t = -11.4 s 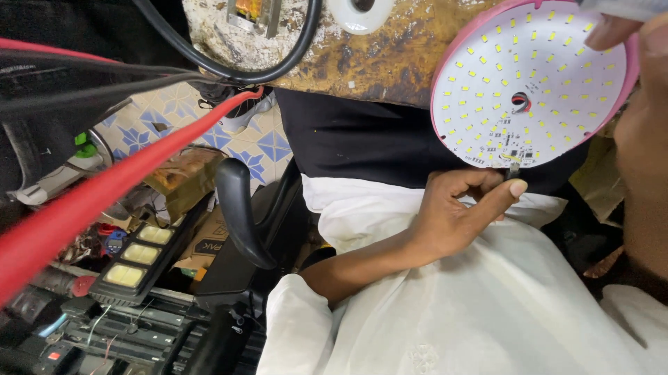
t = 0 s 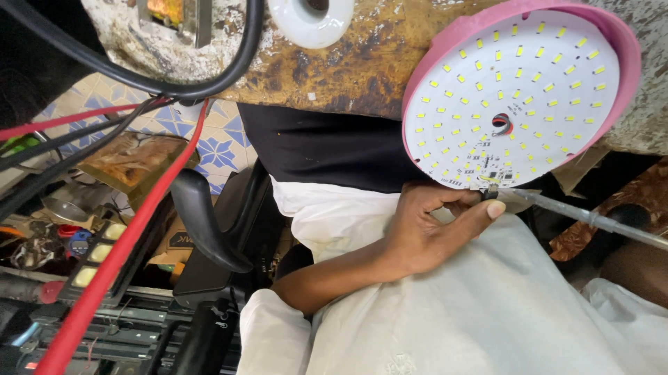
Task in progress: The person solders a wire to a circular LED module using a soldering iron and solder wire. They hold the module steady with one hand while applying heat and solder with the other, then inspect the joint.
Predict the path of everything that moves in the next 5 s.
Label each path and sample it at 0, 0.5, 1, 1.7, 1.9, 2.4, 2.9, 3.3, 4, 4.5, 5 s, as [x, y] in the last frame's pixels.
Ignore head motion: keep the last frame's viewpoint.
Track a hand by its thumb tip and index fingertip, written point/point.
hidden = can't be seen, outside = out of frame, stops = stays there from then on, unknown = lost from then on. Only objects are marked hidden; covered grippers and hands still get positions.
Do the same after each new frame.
soldering iron: hidden hidden [621, 243] [621, 269] [620, 263] [619, 257] [654, 219] [636, 244] [563, 55] [552, 56] [554, 74]
left hand: [493, 207]/[480, 228] [501, 214]/[496, 234] [514, 249]/[502, 261] [518, 268]/[501, 273] [517, 265]/[500, 273] [516, 267]/[500, 274] [514, 269]/[499, 276] [509, 275]/[494, 278] [507, 282]/[488, 289] [506, 276]/[487, 285] [506, 275]/[485, 286]

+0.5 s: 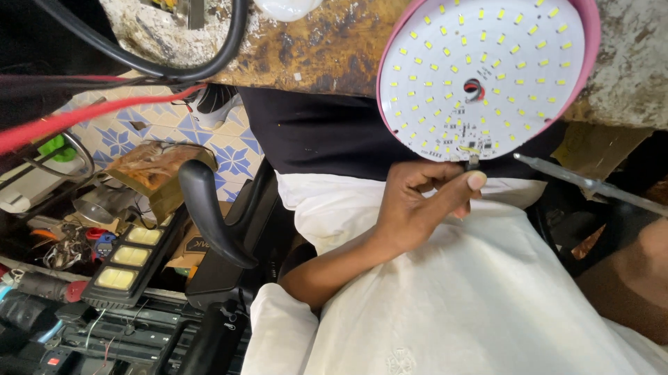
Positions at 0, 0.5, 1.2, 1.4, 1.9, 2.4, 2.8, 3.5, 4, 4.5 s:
soldering iron: hidden [619, 216] [613, 238] [613, 232] [612, 227] [657, 191] [611, 192] outside outside [499, 5]
left hand: [478, 177]/[476, 201] [490, 210]/[483, 229] [493, 228]/[482, 240] [491, 225]/[481, 241] [491, 227]/[481, 242] [489, 229]/[479, 244] [482, 235]/[474, 246] [480, 240]/[467, 256] [480, 235]/[467, 253] [479, 234]/[465, 254]

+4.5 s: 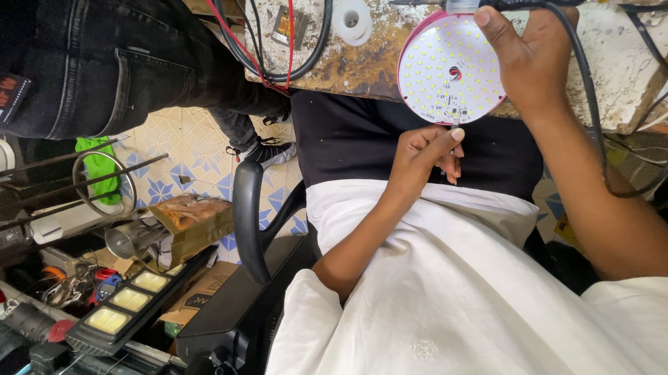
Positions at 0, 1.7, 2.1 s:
soldering iron: [457, 5] [611, 132] [597, 143]
right hand: [486, 12]/outside [644, 170]/[641, 148] [656, 154]/[635, 167]

